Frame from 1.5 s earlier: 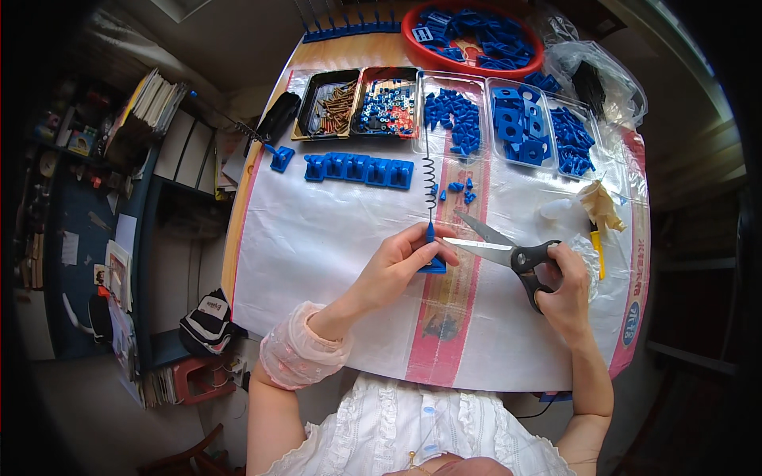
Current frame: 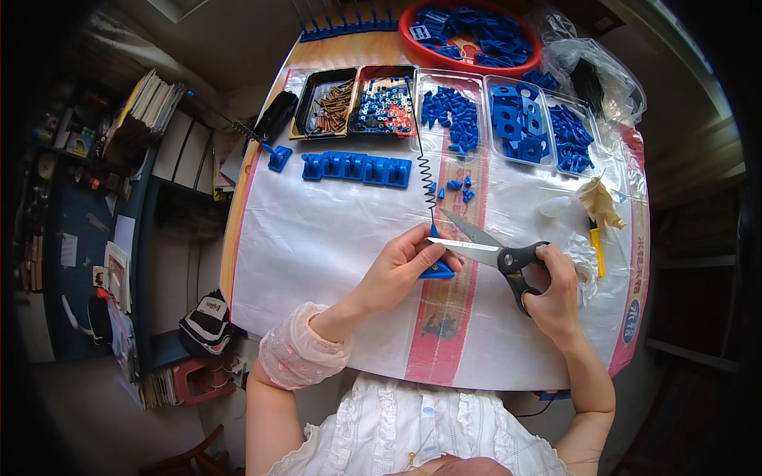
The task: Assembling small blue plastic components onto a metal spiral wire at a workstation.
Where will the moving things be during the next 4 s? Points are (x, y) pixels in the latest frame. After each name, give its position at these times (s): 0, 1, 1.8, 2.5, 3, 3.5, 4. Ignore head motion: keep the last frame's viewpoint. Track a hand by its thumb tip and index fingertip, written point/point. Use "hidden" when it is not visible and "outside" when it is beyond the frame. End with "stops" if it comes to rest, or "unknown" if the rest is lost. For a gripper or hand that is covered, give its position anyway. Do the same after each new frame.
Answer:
left hand: (440, 243)/(455, 243) (439, 242)/(450, 241) (437, 238)/(452, 232) (413, 224)/(433, 249) (429, 240)/(449, 240) (440, 248)/(451, 247) (439, 249)/(452, 245)

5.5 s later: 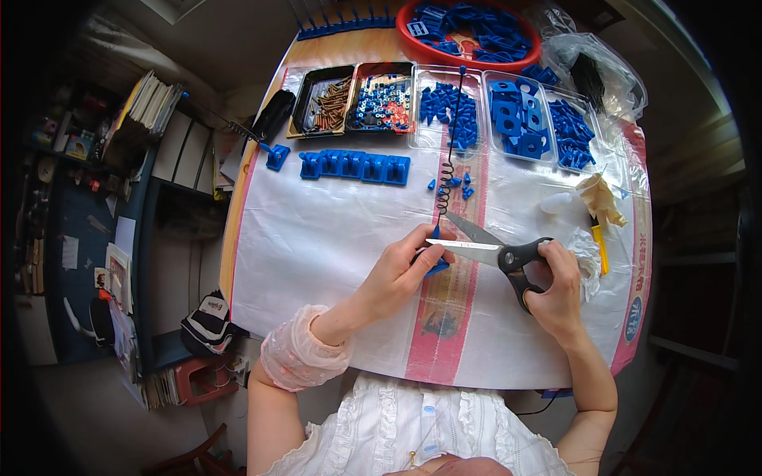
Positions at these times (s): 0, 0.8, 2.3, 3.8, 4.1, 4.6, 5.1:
black-handled scissors: hidden (504, 258) (516, 252) (517, 247) stops
spiral wire antenna with blue base: (439, 218) (440, 216) (433, 210) (428, 205) (422, 204) (434, 197) (437, 202)
left hand: (439, 248)/(454, 240) (441, 249)/(455, 236) (423, 230)/(447, 245) (417, 218)/(430, 231) (417, 215)/(432, 229) (424, 222)/(445, 212) (434, 234)/(448, 215)

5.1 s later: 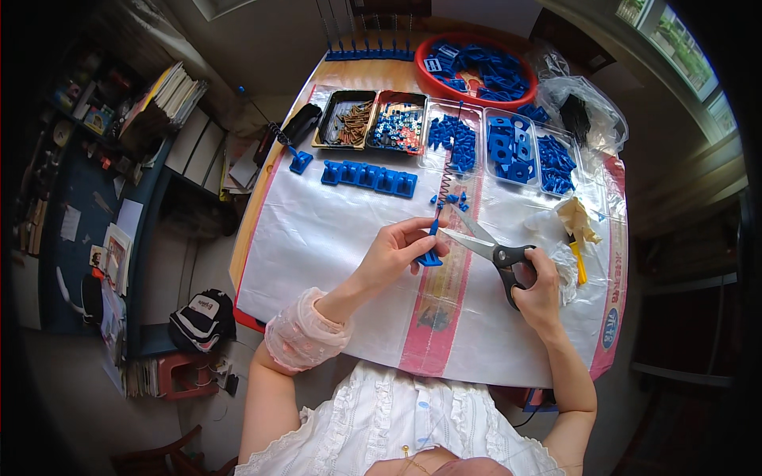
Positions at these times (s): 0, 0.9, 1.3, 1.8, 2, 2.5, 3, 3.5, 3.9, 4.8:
left hand: (433, 237)/(446, 223) (439, 237)/(447, 227) (439, 240)/(450, 232) (439, 240)/(450, 231) (440, 241)/(451, 232) (440, 241)/(451, 232) (440, 239)/(452, 233) (439, 241)/(450, 234) (439, 240)/(450, 232) (414, 221)/(428, 223)

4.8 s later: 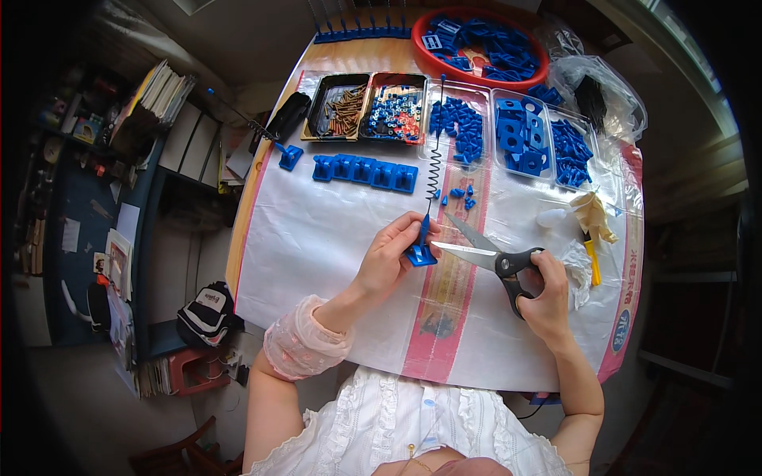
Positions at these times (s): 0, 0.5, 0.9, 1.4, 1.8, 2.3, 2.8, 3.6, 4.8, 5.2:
spiral wire antenna with blue base: (430, 203) (418, 191) (413, 183) (410, 185) (416, 189) (417, 190) (420, 192) (425, 196) (428, 199) (434, 203)
left hand: (415, 222)/(431, 223) (415, 217)/(427, 212) (407, 209)/(418, 209) (402, 208)/(418, 208) (408, 212)/(421, 212) (413, 216)/(423, 213) (414, 217)/(425, 216) (419, 220)/(429, 221) (424, 226)/(434, 226) (425, 228)/(434, 232)

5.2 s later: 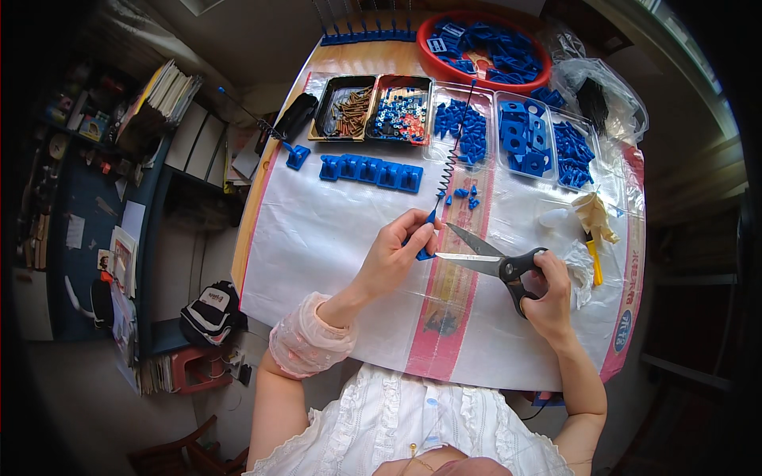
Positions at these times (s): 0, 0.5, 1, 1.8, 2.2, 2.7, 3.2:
black-handled scissors: (506, 268) (506, 268) (512, 269) (637, 275) (623, 277) (617, 272) (620, 283)
spiral wire antenna with blue base: (438, 202) (434, 199) (434, 203) (430, 206) (421, 191) (456, 212) (484, 262)
left hand: (429, 226)/(438, 230) (425, 221)/(438, 220) (424, 221)/(431, 225) (419, 220)/(424, 231) (405, 208)/(426, 215) (438, 238)/(450, 225) (453, 269)/(453, 257)
right hand: (528, 291)/(535, 267) (529, 290)/(535, 267) (531, 290)/(540, 267) (636, 300)/(643, 297) (620, 304)/(631, 300) (623, 295)/(630, 294) (471, 268)/(472, 255)

